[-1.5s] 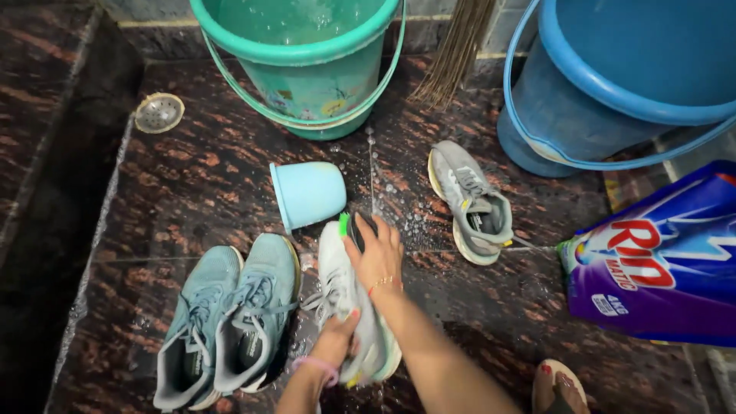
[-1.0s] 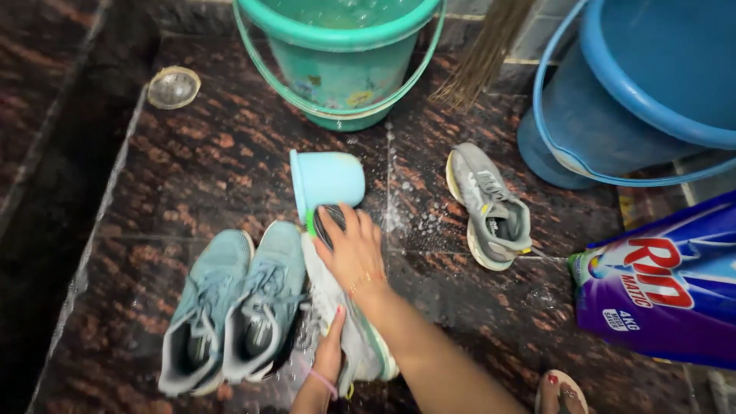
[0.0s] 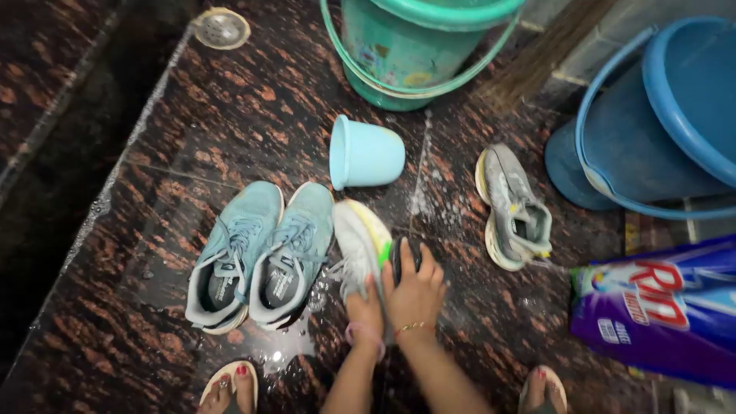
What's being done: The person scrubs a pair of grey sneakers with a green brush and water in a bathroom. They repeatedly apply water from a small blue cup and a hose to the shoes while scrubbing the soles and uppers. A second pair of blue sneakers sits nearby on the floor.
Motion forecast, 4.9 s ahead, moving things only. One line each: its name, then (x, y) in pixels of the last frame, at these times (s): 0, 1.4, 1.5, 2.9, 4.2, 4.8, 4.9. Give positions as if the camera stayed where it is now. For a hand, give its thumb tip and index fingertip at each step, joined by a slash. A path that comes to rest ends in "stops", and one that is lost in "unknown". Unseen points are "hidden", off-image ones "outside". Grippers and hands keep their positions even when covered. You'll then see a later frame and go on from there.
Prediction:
grey sneaker with yellow accents: (361, 255) (398, 261) (386, 252) (383, 254) (397, 260) (448, 312) (447, 292)
green-bristled scrub brush: (400, 258) (417, 301) (406, 265) (396, 209) (471, 286) (510, 239) (501, 304)
left hand: (372, 278)/(369, 291) (372, 267)/(394, 259) (365, 262)/(389, 254) (377, 249)/(385, 245) (433, 281)/(437, 286) (447, 264)/(463, 263) (426, 257)/(443, 252)
right hand: (387, 275)/(406, 250) (415, 317)/(429, 285) (407, 294)/(418, 264) (393, 223)/(405, 197) (467, 283)/(476, 258) (498, 266)/(534, 228) (479, 325)/(514, 285)

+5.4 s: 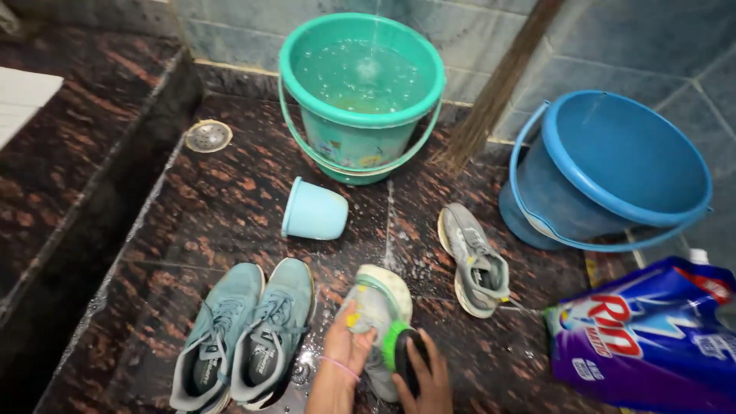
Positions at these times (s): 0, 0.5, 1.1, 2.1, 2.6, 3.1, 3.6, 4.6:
grey sneaker with yellow accents: (376, 324) (381, 330) (409, 354) (370, 341) (356, 342) (340, 326) (353, 324) (335, 372)
green-bristled scrub brush: (404, 354) (422, 356) (443, 322) (410, 334) (435, 378) (404, 285) (385, 311) (381, 298)
left hand: (355, 300)/(364, 292) (358, 303)/(369, 296) (399, 313)/(422, 311) (371, 306)/(413, 307) (404, 301)/(387, 303) (363, 265)/(374, 281) (355, 265)/(370, 278) (409, 349)/(402, 347)
right hand: (396, 356)/(413, 318) (411, 348)/(430, 318) (436, 340)/(455, 306) (398, 346)/(416, 313) (434, 382)/(450, 363) (399, 294)/(413, 280) (366, 321)/(384, 295) (391, 307)/(389, 295)

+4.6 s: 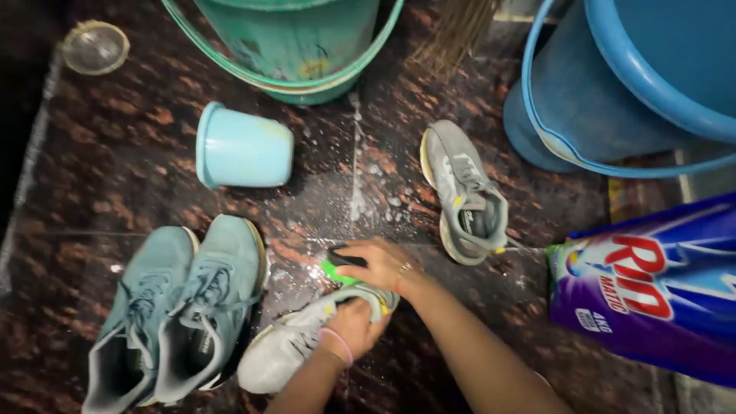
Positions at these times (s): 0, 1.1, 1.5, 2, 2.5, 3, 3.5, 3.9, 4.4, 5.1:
grey sneaker with yellow accents: (311, 337) (316, 345) (357, 270) (392, 251) (392, 251) (392, 251) (392, 251) (392, 251) (379, 274) (400, 274)
green-bristled scrub brush: (343, 267) (375, 301) (451, 328) (429, 315) (433, 323) (438, 330) (443, 338) (443, 338) (443, 338) (405, 326)
small light blue plastic mug: (244, 147) (244, 147) (244, 147) (243, 148) (221, 129) outside outside (509, 319) (524, 310) (524, 310)
left hand: (385, 319)/(378, 314) (365, 302)/(376, 293) (407, 337)/(405, 333) (235, 197)/(185, 175) (190, 137)/(162, 133) outside/(74, 34) (263, 146)/(267, 139) (371, 265)/(374, 259) (374, 338)/(348, 302) (354, 336)/(368, 299)
right hand: (358, 275)/(357, 255) (371, 324)/(393, 296) (453, 327)/(473, 313) (432, 304)/(444, 300) (175, 49)/outside outside outside (520, 365)/(529, 328) (444, 373)/(469, 340) (407, 359)/(405, 314)

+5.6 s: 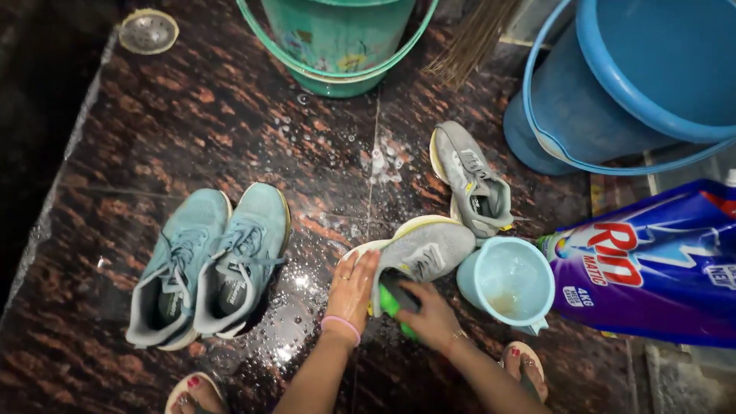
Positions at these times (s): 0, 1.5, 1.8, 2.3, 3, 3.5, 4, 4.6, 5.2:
grey sneaker with yellow accents: (416, 255) (415, 252) (423, 254) (423, 256) (418, 251) (417, 260) (413, 254) (428, 266) (430, 265)
green-bristled scrub brush: (398, 301) (394, 271) (404, 275) (411, 286) (373, 265) (397, 337) (433, 356) (457, 351) (419, 309)
left hand: (357, 287)/(372, 248) (359, 287)/(357, 257) (381, 304)/(375, 258) (384, 297)/(371, 258) (369, 276)/(366, 267) (374, 285)/(367, 258) (411, 288)/(404, 284) (405, 331)/(421, 318) (386, 297)/(409, 273)
right hand: (393, 308)/(398, 277) (397, 290)/(407, 264) (403, 299)/(410, 264) (416, 307)/(417, 270) (376, 296)/(389, 261) (397, 373)/(406, 325) (418, 375)/(454, 348) (452, 369)/(478, 345) (413, 333)/(428, 303)

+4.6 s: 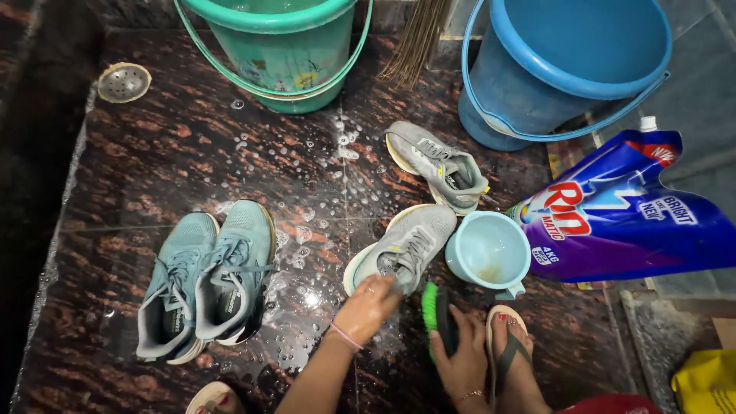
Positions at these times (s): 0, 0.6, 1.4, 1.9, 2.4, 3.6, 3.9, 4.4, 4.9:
grey sneaker with yellow accents: (403, 248) (406, 247) (405, 233) (411, 244) (409, 241) (390, 238) (380, 244) (360, 260) (349, 268)
green-bristled scrub brush: (439, 319) (400, 286) (403, 270) (418, 317) (417, 298) (383, 271) (416, 303) (411, 257) (332, 233)
left hand: (387, 306)/(399, 291) (368, 281)/(384, 255) (375, 278)/(377, 259) (376, 284)/(379, 256) (385, 275)/(369, 249) (365, 250)/(372, 255) (368, 254)/(363, 253) (345, 256)/(354, 254) (311, 250)/(347, 253)
right hand: (433, 333)/(454, 307) (395, 308)/(406, 279) (393, 280)/(407, 260) (411, 332)/(423, 310) (409, 306)/(429, 289) (377, 258)/(393, 256) (407, 286)/(415, 275) (411, 256)/(426, 240) (332, 251)/(345, 230)

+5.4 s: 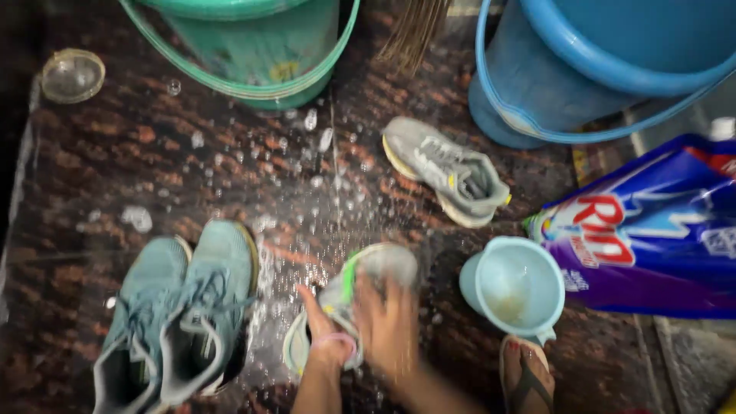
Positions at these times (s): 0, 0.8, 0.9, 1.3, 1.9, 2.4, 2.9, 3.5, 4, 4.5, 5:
grey sneaker with yellow accents: (351, 299) (343, 289) (340, 287) (344, 281) (332, 289) (321, 295) (316, 292) (306, 285) (300, 283) (305, 283) (331, 310)
green-bristled scrub brush: (362, 282) (404, 316) (367, 316) (370, 253) (410, 297) (414, 301) (416, 303) (316, 263) (321, 300) (323, 308) (399, 291)
left hand: (298, 287)/(352, 285) (319, 264)/(343, 275) (324, 270)/(342, 277) (334, 271)/(349, 271) (280, 287)/(325, 268) (264, 290)/(313, 269) (249, 291)/(307, 266) (248, 286)/(305, 263) (241, 294)/(294, 257) (258, 288)/(300, 253) (347, 324)/(345, 303)
right hand: (358, 309)/(364, 277) (401, 326)/(424, 297) (353, 338)/(375, 300) (365, 278)/(383, 247) (404, 307)/(424, 284) (327, 285)/(328, 247) (410, 322)/(430, 286) (321, 286)/(338, 247) (322, 329)/(335, 282) (325, 335)/(337, 285) (402, 306)/(412, 268)

